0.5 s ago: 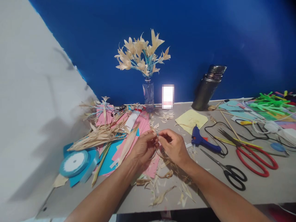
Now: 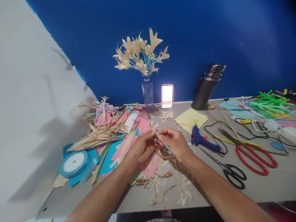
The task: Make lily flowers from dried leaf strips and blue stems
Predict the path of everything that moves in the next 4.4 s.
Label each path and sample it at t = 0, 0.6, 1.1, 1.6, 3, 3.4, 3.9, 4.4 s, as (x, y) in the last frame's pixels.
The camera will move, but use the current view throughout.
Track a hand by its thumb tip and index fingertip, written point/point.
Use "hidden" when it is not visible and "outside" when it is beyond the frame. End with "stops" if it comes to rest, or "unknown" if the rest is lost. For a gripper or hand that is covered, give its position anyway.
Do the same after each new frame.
dried leaf lily with blue ribbon stem: (157, 133) (156, 133) (156, 134) (156, 130) (153, 129) (171, 125) (182, 118) (183, 117)
blue hot glue gun: (200, 139) (200, 139) (200, 139) (200, 139) (200, 139) (200, 139) (197, 135) (247, 131)
left hand: (157, 133)/(154, 133) (156, 132)/(153, 134) (158, 132)/(152, 135) (158, 132)/(154, 133) (155, 128)/(150, 130) (170, 126)/(168, 125) (184, 117)/(181, 116) (185, 117)/(182, 116)
right hand: (158, 136)/(158, 136) (159, 136)/(156, 136) (160, 137)/(156, 140) (161, 135)/(157, 134) (228, 137)/(226, 135) (242, 146)/(241, 148) (201, 142)/(203, 138) (251, 135)/(230, 131)

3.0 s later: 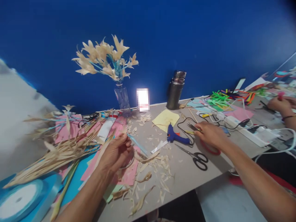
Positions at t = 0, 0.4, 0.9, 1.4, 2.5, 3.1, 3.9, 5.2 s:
dried leaf lily with blue ribbon stem: (129, 135) (146, 128) (158, 120) (158, 119) (165, 122) (164, 121) (161, 115) (162, 117)
blue hot glue gun: (174, 136) (174, 136) (172, 134) (204, 124) (190, 132) (189, 132) (179, 134) (179, 134)
left hand: (130, 135)/(126, 137) (145, 129)/(143, 129) (159, 119)/(157, 118) (159, 119)/(157, 118) (165, 122)/(163, 122) (164, 121)/(160, 122) (163, 115)/(159, 118) (163, 119)/(161, 117)
right hand: (194, 131)/(193, 129) (204, 136)/(204, 138) (176, 139)/(177, 135) (205, 127)/(193, 126) (194, 141)/(182, 140) (193, 141)/(182, 139) (171, 122)/(169, 124) (168, 119)/(166, 120)

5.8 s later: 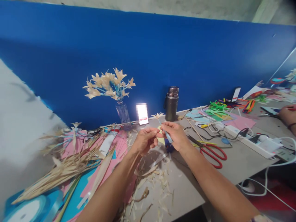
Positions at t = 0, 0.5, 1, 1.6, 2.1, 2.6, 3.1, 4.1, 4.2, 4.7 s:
dried leaf lily with blue ribbon stem: (160, 124) (158, 127) (159, 126) (157, 128) (152, 128) (151, 126) (153, 126) (162, 132) (163, 131) (162, 134)
left hand: (159, 131)/(159, 132) (156, 129)/(156, 134) (152, 126)/(149, 135) (157, 130)/(155, 131) (155, 127)/(152, 130) (154, 128)/(151, 126) (157, 130)/(155, 132) (162, 138)/(161, 137) stops
right hand: (160, 125)/(161, 127) (158, 127)/(159, 131) (159, 129)/(160, 130) (158, 132)/(159, 133) (159, 128)/(156, 134) (154, 134)/(156, 138) (157, 130)/(158, 135) (163, 126)/(165, 129) stops

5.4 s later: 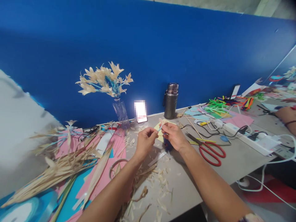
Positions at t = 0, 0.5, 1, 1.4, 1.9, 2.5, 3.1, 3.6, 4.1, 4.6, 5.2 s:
blue hot glue gun: (167, 144) (167, 144) (167, 144) (167, 144) (169, 144) (173, 146) (170, 144) (171, 142) (170, 142) (172, 139) (171, 152)
left hand: (158, 132)/(158, 136) (160, 133)/(158, 135) (157, 130)/(157, 132) (152, 130)/(156, 132) (152, 133)/(156, 134) (150, 133)/(154, 135) (151, 132)/(155, 133) (151, 132)/(154, 133) (151, 132)/(154, 133) (150, 132)/(154, 133) (155, 133)/(159, 133)
right hand: (161, 125)/(162, 128) (162, 125)/(162, 127) (165, 123)/(163, 123) (164, 133)/(165, 133) (175, 148)/(171, 141) (179, 152)/(172, 142) (177, 150)/(171, 141) (177, 148)/(171, 140) (177, 148)/(171, 140) (179, 147)/(172, 139) (168, 136)/(167, 131)

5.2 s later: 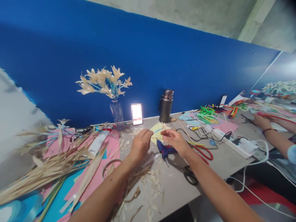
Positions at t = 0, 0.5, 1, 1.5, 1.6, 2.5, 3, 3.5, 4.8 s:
dried leaf lily with blue ribbon stem: (158, 131) (161, 131) (164, 136) (163, 133) (164, 134) (166, 136) (168, 138) (169, 136) (169, 134)
left hand: (150, 135)/(154, 135) (154, 134)/(156, 136) (162, 140)/(157, 144) (158, 136)/(158, 140) (160, 137)/(160, 140) (162, 139)/(163, 142) (168, 145)/(164, 148) (165, 142)/(166, 146) unknown
right hand: (163, 138)/(161, 134) (165, 129)/(165, 129) (169, 135)/(167, 131) (166, 130)/(167, 130) (168, 130)/(169, 131) (170, 132)/(172, 133) (173, 133)/(171, 133) (172, 131)/(174, 133) (172, 131)/(173, 135)

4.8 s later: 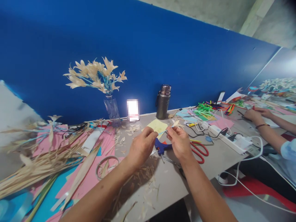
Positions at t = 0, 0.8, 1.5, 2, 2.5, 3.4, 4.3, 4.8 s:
dried leaf lily with blue ribbon stem: (165, 131) (153, 130) stops
blue hot glue gun: (161, 146) (159, 146) (170, 144) (162, 140) (161, 140) (160, 140) (163, 139) (164, 139)
right hand: (168, 128)/(168, 132) (169, 149)/(163, 145) (176, 150)/(170, 144) (167, 144)/(161, 145) (165, 144)/(160, 145) (166, 145)/(162, 146) (169, 144)/(164, 145) (167, 145)/(164, 145)

